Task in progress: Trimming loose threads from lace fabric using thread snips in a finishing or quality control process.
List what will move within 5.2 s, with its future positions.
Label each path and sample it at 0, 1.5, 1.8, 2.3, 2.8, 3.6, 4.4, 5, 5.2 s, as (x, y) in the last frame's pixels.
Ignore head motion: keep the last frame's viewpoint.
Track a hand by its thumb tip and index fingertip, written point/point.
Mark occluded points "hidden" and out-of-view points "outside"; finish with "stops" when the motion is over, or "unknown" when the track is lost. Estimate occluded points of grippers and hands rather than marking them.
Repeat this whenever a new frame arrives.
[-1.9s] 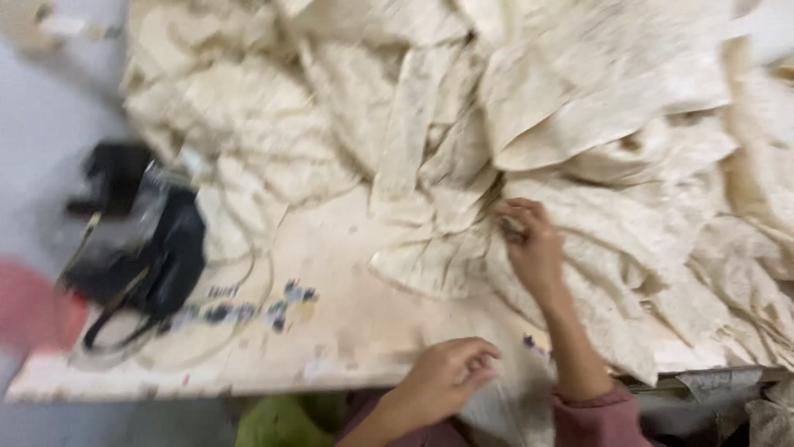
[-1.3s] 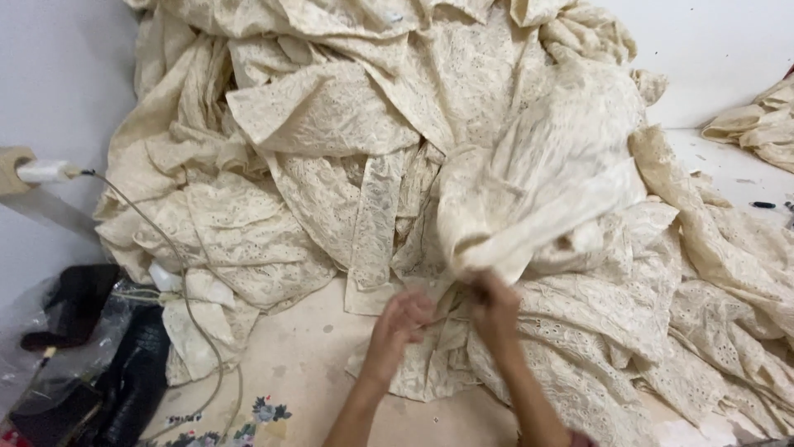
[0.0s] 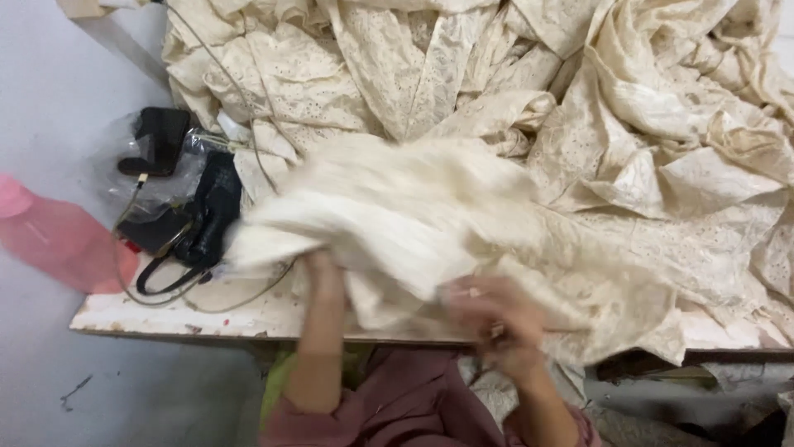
black thread snips: (494, 335) (471, 354) (517, 307) (554, 271) (690, 115) outside (713, 154) (742, 140) (632, 190)
cream lace garment: (434, 236) (426, 282) (416, 254) (382, 282) (460, 190) (467, 215) (506, 232) (493, 208) (488, 212)
left hand: (413, 309)/(387, 221) (417, 233)/(455, 209) (388, 279)/(381, 248) (366, 206)/(345, 159) (379, 185)/(354, 120) (409, 152)/(405, 109) (466, 214)/(485, 183) (436, 129)/(474, 80) (387, 139)/(407, 102)
right hand: (450, 336)/(446, 298) (477, 389)/(428, 339) (486, 280)/(514, 244) (509, 266)/(531, 279) (650, 86)/(667, 78) (768, 89)/outside (684, 134)/(680, 107) (703, 124)/(712, 100) (677, 113)/(689, 90)

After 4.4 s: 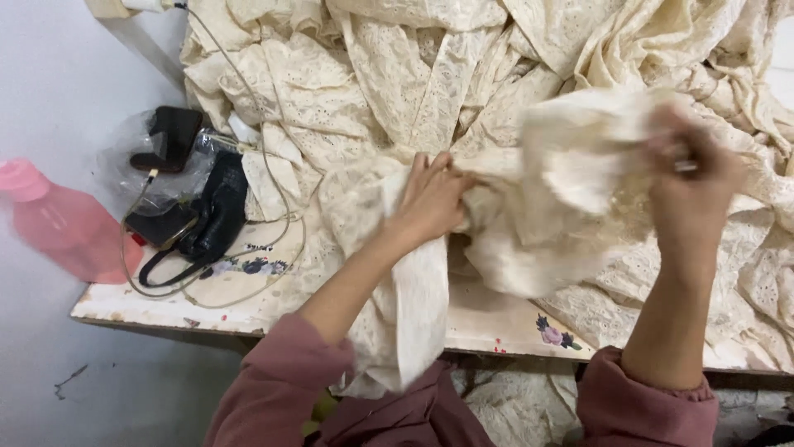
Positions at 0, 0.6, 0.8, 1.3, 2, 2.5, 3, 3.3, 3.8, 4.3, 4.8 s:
black thread snips: (682, 161) (707, 149) (612, 193) (485, 251) (641, 112) (625, 206) (655, 144) hidden hidden hidden (491, 277)
cream lace garment: (496, 223) (485, 200) (481, 204) (449, 212) (471, 254) (466, 218) (438, 213) (419, 230) (476, 196) (432, 257) (437, 271)
left hand: (461, 213)/(480, 185) (436, 131)/(472, 88) (390, 138)/(410, 106) (368, 117)/(363, 78) (492, 195)/(478, 131) (340, 55)/(333, 41) unknown
right hand: (658, 143)/(653, 119) (674, 135)/(680, 113) (652, 125)/(662, 104) (483, 241)/(481, 235) (564, 102)/(604, 109) (598, 173)/(595, 176) (615, 132)/(625, 132) (391, 334)/(413, 293) (669, 124)/(671, 149) (516, 294)/(520, 276) (468, 280)/(493, 256)

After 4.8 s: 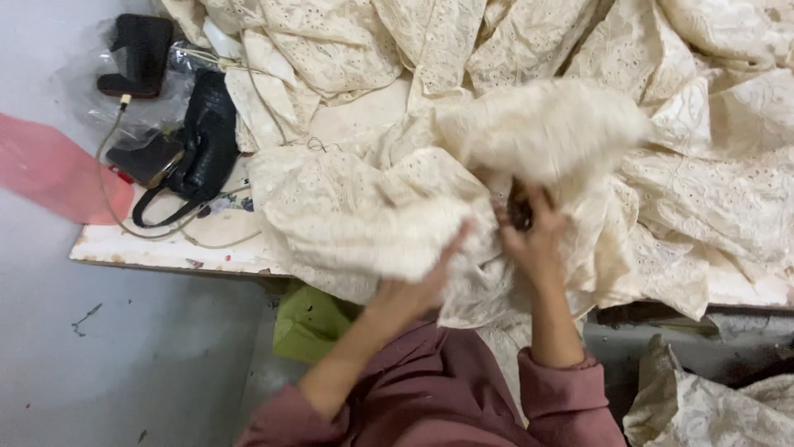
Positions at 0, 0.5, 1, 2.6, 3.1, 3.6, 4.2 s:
black thread snips: (521, 211) (467, 227) (642, 145) (708, 76) hidden hidden (789, 228)
cream lace garment: (459, 205) (452, 172) (458, 193) (456, 196) (499, 179) (512, 131) (510, 230)
left hand: (459, 270)/(440, 206) (369, 130)/(355, 109) (418, 144)/(413, 115) (544, 29)/outside (402, 142)/(436, 52) outside (434, 133)/(529, 41)
right hand: (494, 215)/(525, 187) (481, 236)/(460, 215) outside (683, 33)/(668, 23) unknown

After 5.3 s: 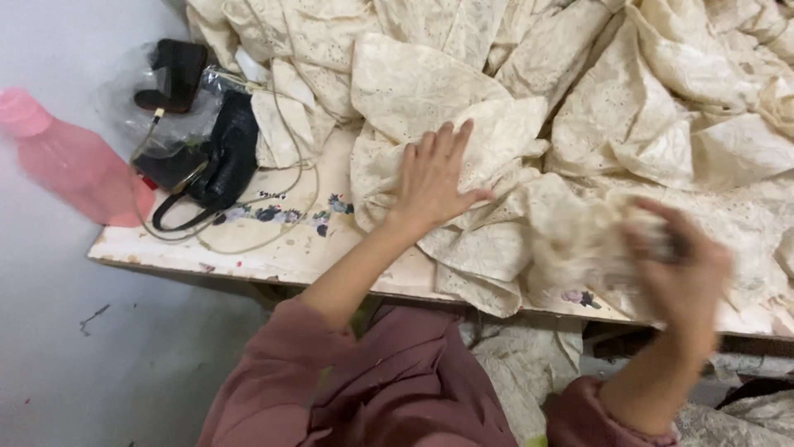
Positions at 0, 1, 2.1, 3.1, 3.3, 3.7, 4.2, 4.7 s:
black thread snips: (672, 245) (632, 253) (560, 240) (562, 266) (615, 275) (610, 294) (588, 329) (585, 254)
cream lace garment: (478, 186) (457, 187) (456, 176) (454, 182) (461, 187) (459, 189) (452, 184) (443, 181)
left hand: (500, 196)/(468, 119) (443, 277)/(429, 217) (508, 253)/(510, 234) (500, 267)/(479, 260) (392, 231)/(393, 235) (400, 234)/(397, 219) (442, 198)/(491, 211) (440, 250)/(422, 293)
right hand: (625, 224)/(635, 201) (588, 237)/(612, 193) (530, 244)/(511, 236) (513, 249)/(531, 243) (600, 237)/(597, 245) (600, 253)/(607, 262) (583, 296)/(590, 304) (549, 225)/(561, 216)

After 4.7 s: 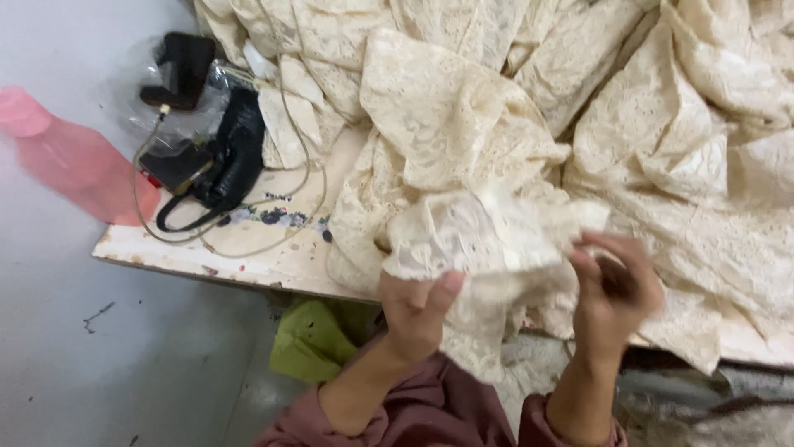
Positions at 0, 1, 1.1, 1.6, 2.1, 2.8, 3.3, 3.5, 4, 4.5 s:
black thread snips: (613, 283) (559, 341) (597, 355) (533, 309) (590, 329) (562, 293) (572, 309) (587, 283) (578, 278) (551, 276)
left hand: (454, 275)/(433, 318) (479, 298)/(454, 338) (472, 300)/(453, 334) (480, 293)/(448, 242) (474, 296)/(451, 256) (478, 298)/(439, 242) (478, 289)/(467, 235) (467, 274)/(465, 275) (527, 300)/(518, 269) (520, 285)/(504, 260)
right hand: (573, 249)/(587, 240) (519, 294)/(512, 298) (546, 327)/(537, 331) (506, 313)/(539, 301) (568, 340)/(610, 301) (547, 298)/(561, 285) (530, 289)/(544, 265) (552, 272)/(537, 275) (547, 264)/(535, 276) (541, 285)/(549, 265)

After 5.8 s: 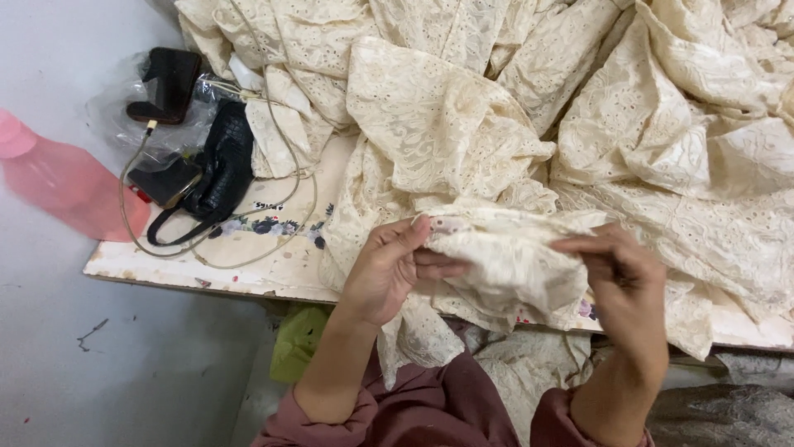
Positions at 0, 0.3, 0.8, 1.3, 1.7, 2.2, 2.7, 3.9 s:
black thread snips: (608, 269) (601, 263) (658, 262) (690, 262) (680, 243) (651, 246) (577, 269) (587, 268)
left hand: (430, 225)/(455, 236) (427, 227)/(449, 228) (435, 232)/(474, 240) (439, 232)/(448, 211) (409, 221)/(420, 256) (414, 224)/(417, 234) (412, 238)/(395, 238) (421, 245)/(414, 226)
right hand: (584, 252)/(563, 246) (578, 235)/(573, 227) (617, 269)/(642, 295) (640, 233)/(652, 212) (649, 228)/(606, 238) (606, 208)/(624, 208) (515, 251)/(544, 199) (539, 282)/(539, 273)

